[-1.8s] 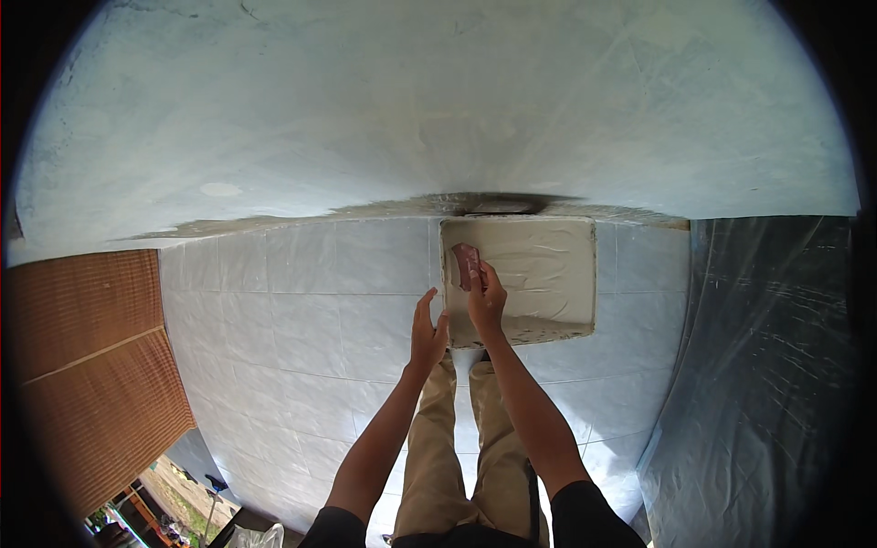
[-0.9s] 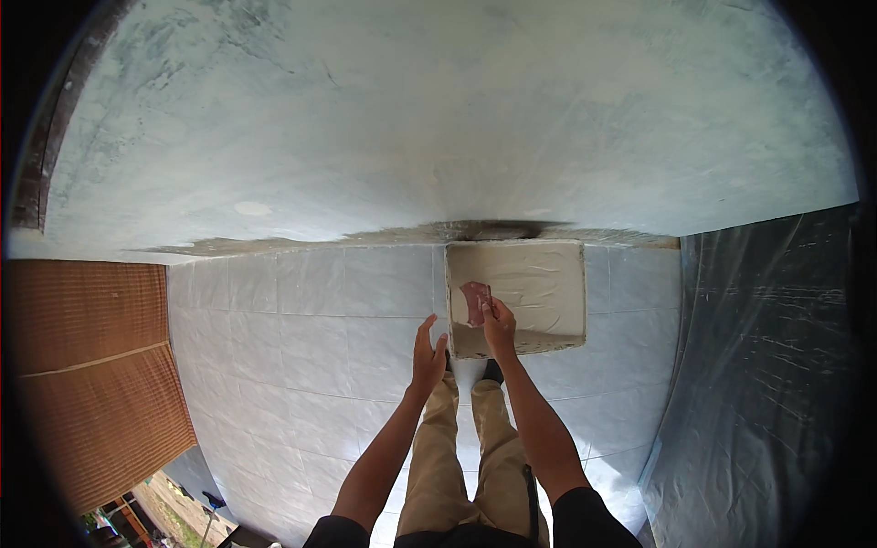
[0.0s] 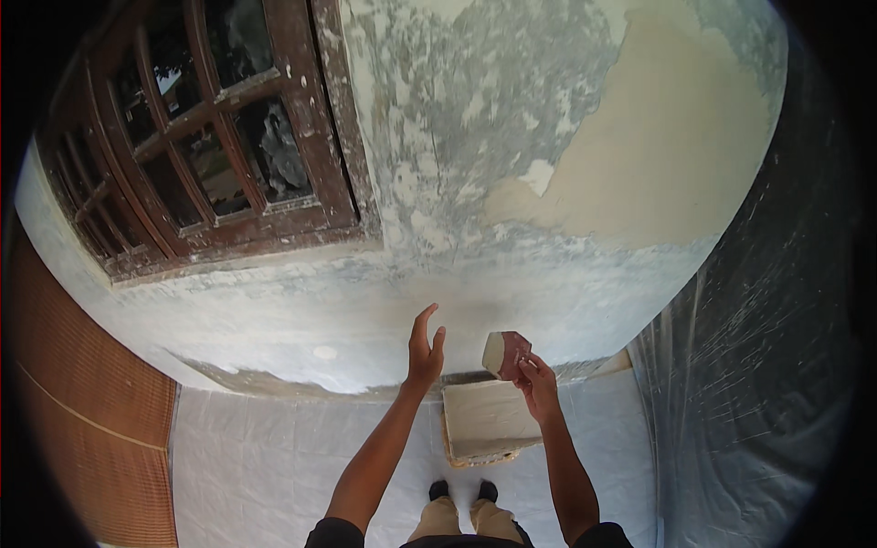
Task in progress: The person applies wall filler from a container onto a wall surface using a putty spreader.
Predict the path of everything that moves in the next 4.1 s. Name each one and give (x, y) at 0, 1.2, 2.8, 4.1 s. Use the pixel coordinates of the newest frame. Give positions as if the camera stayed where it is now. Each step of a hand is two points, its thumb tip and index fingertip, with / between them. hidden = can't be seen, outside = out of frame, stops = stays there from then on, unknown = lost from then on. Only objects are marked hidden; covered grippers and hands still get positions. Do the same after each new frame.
reddish-pink plastic putty spreader: (507, 355) (587, 4) (545, 86) (656, 34)
left hand: (441, 328)/(434, 306) (481, 37)/outside (489, 50)/(489, 10) unknown
right hand: (522, 363)/(517, 355) (594, 48)/(593, 14) (572, 123)/(570, 94) (667, 36)/(684, 28)

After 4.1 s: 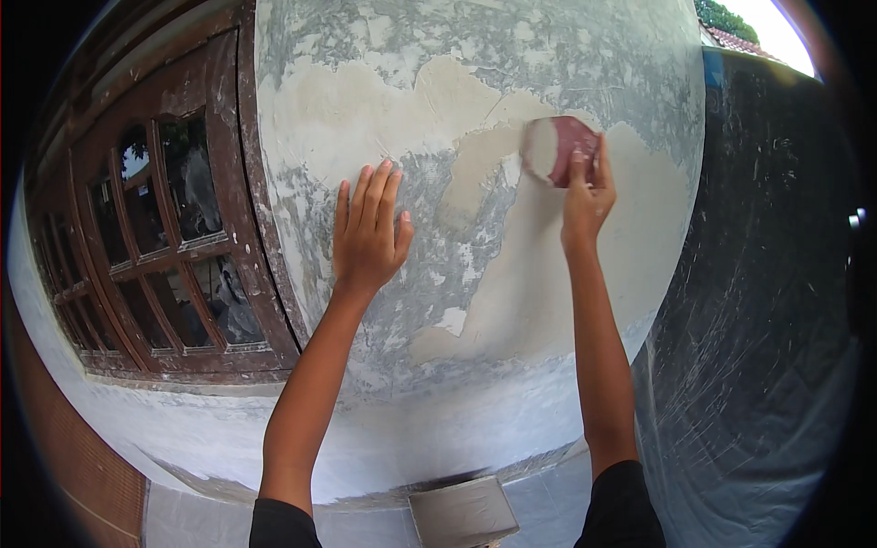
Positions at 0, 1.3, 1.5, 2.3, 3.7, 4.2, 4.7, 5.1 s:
reddish-pink plastic putty spreader: (559, 151) (488, 183) (588, 174) (488, 166) (513, 178) (566, 171) (576, 156) (584, 163)
right hand: (568, 152)/(588, 133) (522, 179)/(538, 149) (593, 171)/(609, 157) (506, 173)/(521, 137) (533, 180)/(547, 148) (580, 167)/(598, 150) (592, 155)/(610, 141) (593, 163)/(609, 145)

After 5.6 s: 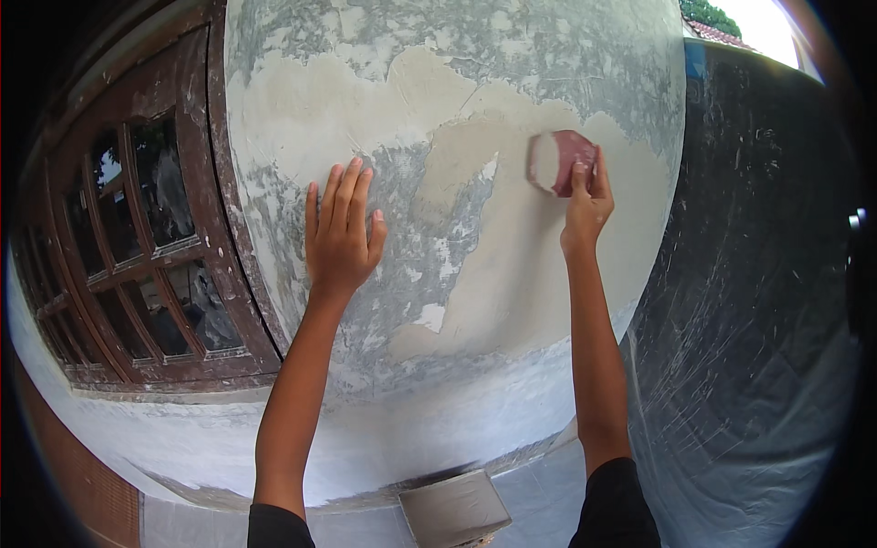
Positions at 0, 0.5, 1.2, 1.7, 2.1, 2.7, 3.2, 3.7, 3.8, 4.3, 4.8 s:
reddish-pink plastic putty spreader: (563, 163) (586, 169) (541, 163) (480, 176) (462, 191) (464, 183) (502, 166) (542, 162) (505, 167) (539, 153) (514, 130)
right hand: (578, 164)/(595, 147) (596, 170)/(610, 158) (551, 160)/(567, 139) (500, 178)/(513, 148) (492, 185)/(504, 150) (491, 178)/(503, 147) (521, 167)/(540, 142) (554, 161)/(564, 147) (527, 167)/(543, 145) (558, 154)/(570, 140) (533, 126)/(545, 110)

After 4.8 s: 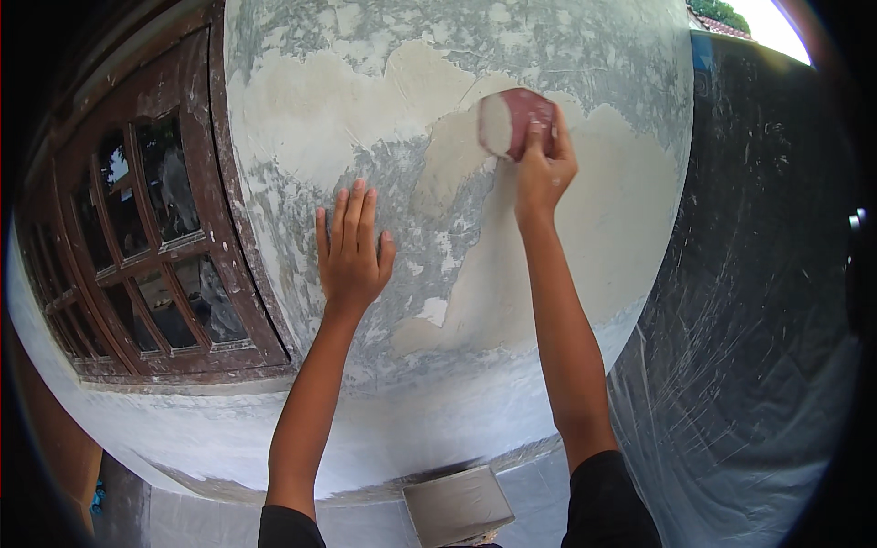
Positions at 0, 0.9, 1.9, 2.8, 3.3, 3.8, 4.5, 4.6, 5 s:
reddish-pink plastic putty spreader: (517, 125) (517, 137) (521, 159) (528, 157) (533, 162) (561, 163) (560, 170) (517, 174) (523, 181)
right hand: (535, 120)/(547, 104) (536, 138)/(550, 120) (551, 160)/(564, 142) (555, 156)/(569, 138) (559, 164)/(573, 149) (581, 164)/(589, 150) (580, 172)/(587, 158) (544, 176)/(556, 157) (544, 185)/(555, 165)

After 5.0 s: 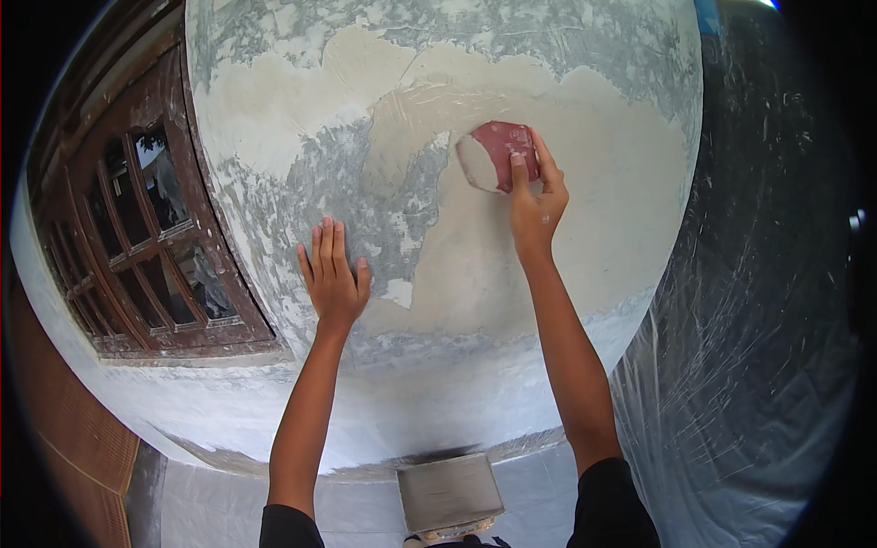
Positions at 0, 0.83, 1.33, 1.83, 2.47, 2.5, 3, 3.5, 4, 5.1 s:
reddish-pink plastic putty spreader: (496, 156) (524, 174) (565, 174) (588, 193) (521, 140) (525, 140) (509, 139) (491, 135) (471, 117) (498, 319)
right hand: (518, 160)/(533, 137) (549, 175)/(564, 157) (567, 175)/(580, 160) (597, 194)/(612, 184) (530, 137)/(548, 119) (538, 138)/(556, 122) (525, 135)/(542, 119) (506, 132)/(527, 113) (495, 109)/(513, 88) (511, 321)/(523, 310)

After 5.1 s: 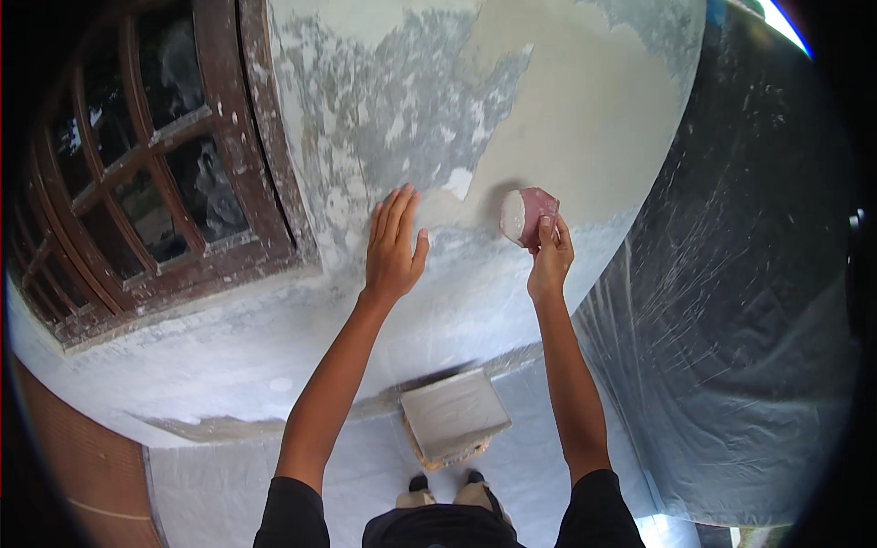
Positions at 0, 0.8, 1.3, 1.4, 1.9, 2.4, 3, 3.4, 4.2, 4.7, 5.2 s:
reddish-pink plastic putty spreader: (529, 218) (454, 423) (428, 430) (426, 429) (425, 428) (428, 427) (444, 406) (487, 321) (518, 59) (487, 79) (464, 121)
left hand: (419, 231)/(415, 193) (404, 426)/(396, 410) (415, 449)/(405, 438) (417, 449)/(407, 439) (419, 450)/(409, 440) (413, 447)/(403, 436) (405, 408)/(397, 393) (409, 307)/(403, 281) (404, 88)/(399, 50) (411, 98)/(409, 57) unknown
right hand: (546, 217)/(548, 210) (461, 421)/(461, 418) (433, 430)/(434, 426) (432, 429)/(434, 425) (430, 426)/(431, 423) (434, 425)/(435, 422) (456, 405)/(450, 402) (500, 330)/(498, 323) (523, 101)/(535, 69) (484, 118)/(489, 83) (456, 154)/(470, 121)

